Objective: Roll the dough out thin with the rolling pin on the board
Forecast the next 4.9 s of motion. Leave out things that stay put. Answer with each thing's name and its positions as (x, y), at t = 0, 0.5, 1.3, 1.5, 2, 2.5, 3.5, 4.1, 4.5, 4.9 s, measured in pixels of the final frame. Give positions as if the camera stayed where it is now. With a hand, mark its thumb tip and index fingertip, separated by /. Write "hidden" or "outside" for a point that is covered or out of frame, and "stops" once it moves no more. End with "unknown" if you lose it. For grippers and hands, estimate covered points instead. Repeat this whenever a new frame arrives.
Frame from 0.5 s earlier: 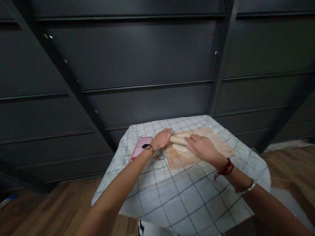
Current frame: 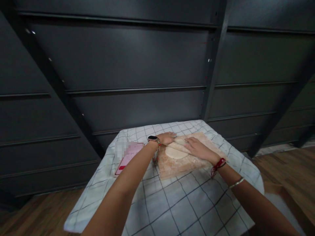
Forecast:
wooden rolling pin: (181, 147) (177, 151) (173, 156) (172, 151) (181, 144) (180, 144) (184, 152) (184, 156) (180, 148) (175, 147)
right hand: (184, 147)/(183, 144) (181, 155)/(182, 149) (184, 164)/(176, 157) (185, 157)/(176, 152) (189, 146)/(185, 142) (187, 140)/(185, 140) (194, 154)/(189, 149) (195, 157)/(189, 153) (186, 146)/(182, 142) (176, 136)/(176, 133)

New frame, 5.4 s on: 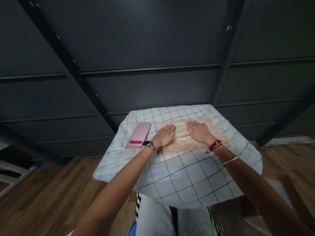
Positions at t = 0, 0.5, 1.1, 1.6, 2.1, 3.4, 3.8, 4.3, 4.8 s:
wooden rolling pin: (182, 134) (186, 142) (183, 130) (180, 127) (184, 131) (183, 130) (180, 126) stops
left hand: (173, 131)/(175, 126) (176, 152)/(179, 139) (176, 125)/(174, 122) unknown
right hand: (187, 126)/(186, 123) (196, 147)/(192, 139) (189, 128)/(186, 123) (182, 119)/(182, 116) (189, 124)/(188, 125) (191, 126)/(189, 127) (184, 119)/(183, 118) (184, 113)/(183, 115) (185, 119)/(184, 121)

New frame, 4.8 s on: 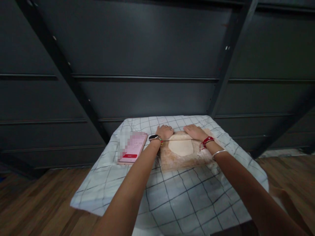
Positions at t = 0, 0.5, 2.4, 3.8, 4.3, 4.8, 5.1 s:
wooden rolling pin: (180, 137) (183, 143) (180, 137) (178, 134) (179, 136) (182, 144) (184, 150)
left hand: (173, 133)/(172, 133) (175, 140)/(174, 140) (177, 133)/(173, 129) (176, 129)/(172, 125) (176, 132)/(173, 131) (176, 146)/(176, 139) (177, 163)/(178, 148)
right hand: (185, 132)/(185, 133) (189, 140)/(187, 137) unknown

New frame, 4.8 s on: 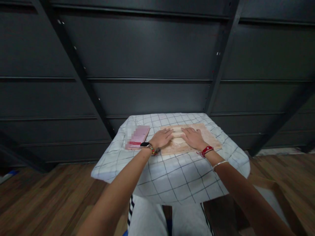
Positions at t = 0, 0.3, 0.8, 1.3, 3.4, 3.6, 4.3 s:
wooden rolling pin: (178, 134) (179, 138) (176, 129) (176, 128) (176, 128) (176, 129) (177, 134)
left hand: (172, 135)/(173, 130) (173, 148)/(174, 137) (170, 125)/(169, 126) (171, 123)/(170, 125) (169, 123)/(169, 125) (170, 125)/(169, 128) (172, 137)/(171, 133)
right hand: (182, 135)/(182, 129) (183, 145)/(184, 135) (178, 122)/(178, 124) (178, 122)/(179, 119) (177, 124)/(178, 120) (178, 122)/(179, 126) (182, 137)/(180, 132)

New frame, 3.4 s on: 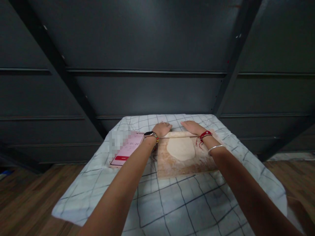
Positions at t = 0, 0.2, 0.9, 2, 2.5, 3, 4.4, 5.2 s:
wooden rolling pin: (179, 134) (179, 137) (181, 146) (180, 143) (182, 143) (179, 138) (183, 157) (180, 136)
left hand: (171, 129)/(170, 130) (172, 133)/(170, 135) (173, 151)/(173, 144) (175, 147)/(173, 141) (174, 142)/(175, 140) (169, 128)/(169, 127) (172, 164)/(174, 152) (171, 126)/(169, 127)
right hand: (180, 129)/(182, 124) (181, 129)/(183, 132) (187, 151)/(185, 143) (189, 139)/(187, 138) (188, 137)/(187, 138) (186, 131)/(184, 131) (193, 164)/(190, 151) (184, 127)/(184, 128)

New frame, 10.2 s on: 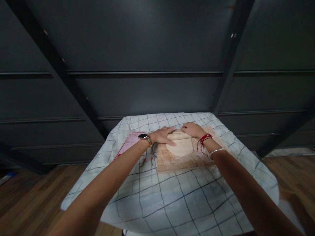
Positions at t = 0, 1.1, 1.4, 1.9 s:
left hand: (176, 147)/(176, 127) (177, 147)/(175, 124) (178, 147)/(175, 124) (178, 134)/(173, 123)

